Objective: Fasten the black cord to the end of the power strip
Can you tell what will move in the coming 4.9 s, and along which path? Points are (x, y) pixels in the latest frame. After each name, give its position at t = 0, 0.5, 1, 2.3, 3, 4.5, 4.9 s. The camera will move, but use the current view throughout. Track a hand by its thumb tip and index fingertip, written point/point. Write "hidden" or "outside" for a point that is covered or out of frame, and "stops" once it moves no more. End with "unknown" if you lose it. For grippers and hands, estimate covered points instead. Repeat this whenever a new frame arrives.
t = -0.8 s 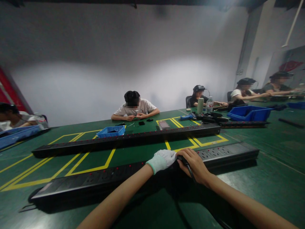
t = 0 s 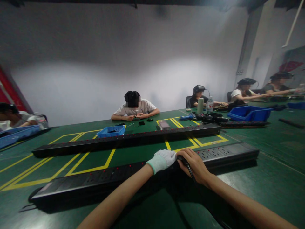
black cord with plug: (191, 172) (192, 172) (192, 173) (191, 173) (192, 172) (178, 174) (180, 178)
left hand: (174, 157)/(174, 157) (174, 158)/(174, 157) (174, 158)/(174, 157) (173, 158)/(174, 157) (174, 164)/(173, 153) (168, 170)/(164, 160) (168, 174)/(165, 159)
right hand: (181, 159)/(176, 156) (181, 159)/(176, 156) (180, 160)/(176, 156) (180, 159)/(176, 156) (180, 160)/(177, 155) (165, 154)/(163, 153) (167, 160)/(163, 155)

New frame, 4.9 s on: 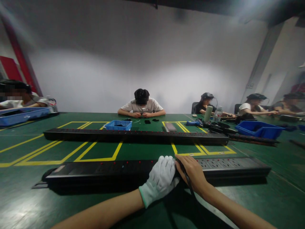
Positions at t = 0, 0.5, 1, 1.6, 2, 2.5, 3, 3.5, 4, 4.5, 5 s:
left hand: (177, 177)/(175, 162) (175, 178)/(175, 162) (177, 179)/(182, 164) stops
right hand: (178, 162)/(174, 157) (179, 165)/(176, 155) (181, 168)/(177, 156) (181, 169)/(177, 158) (181, 169)/(176, 159) (181, 169)/(179, 153) (182, 169)/(177, 157) (182, 169)/(176, 157) (182, 169)/(177, 159) (182, 169)/(177, 159) (182, 170)/(179, 156)

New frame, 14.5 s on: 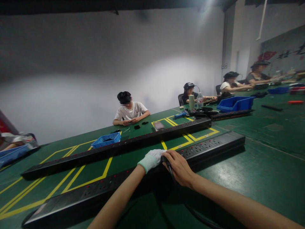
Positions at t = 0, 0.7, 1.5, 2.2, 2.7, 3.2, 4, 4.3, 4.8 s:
left hand: (161, 156)/(166, 153) (161, 157)/(166, 153) (160, 158)/(165, 153) (158, 161)/(161, 157) (157, 161)/(160, 158) (158, 160)/(161, 158) (156, 162)/(161, 156) (148, 164)/(155, 157) (147, 165)/(153, 157)

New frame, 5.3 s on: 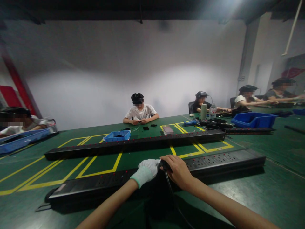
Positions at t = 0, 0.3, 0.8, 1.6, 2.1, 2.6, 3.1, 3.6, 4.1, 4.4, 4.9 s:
long black power strip: (160, 174) (159, 174) (160, 174) (164, 175) (173, 173) stops
black cord with plug: (168, 180) (170, 179) (168, 180) (171, 183) (190, 181) stops
left hand: (156, 165)/(157, 164) (158, 165)/(158, 164) (155, 167)/(155, 167) (162, 176)/(162, 163) (183, 179)/(179, 163) (183, 178)/(182, 165) stops
right hand: (165, 166)/(160, 159) (165, 167)/(162, 161) (162, 167)/(162, 166) (164, 167)/(165, 166) (180, 165)/(178, 162) (179, 166)/(176, 162) stops

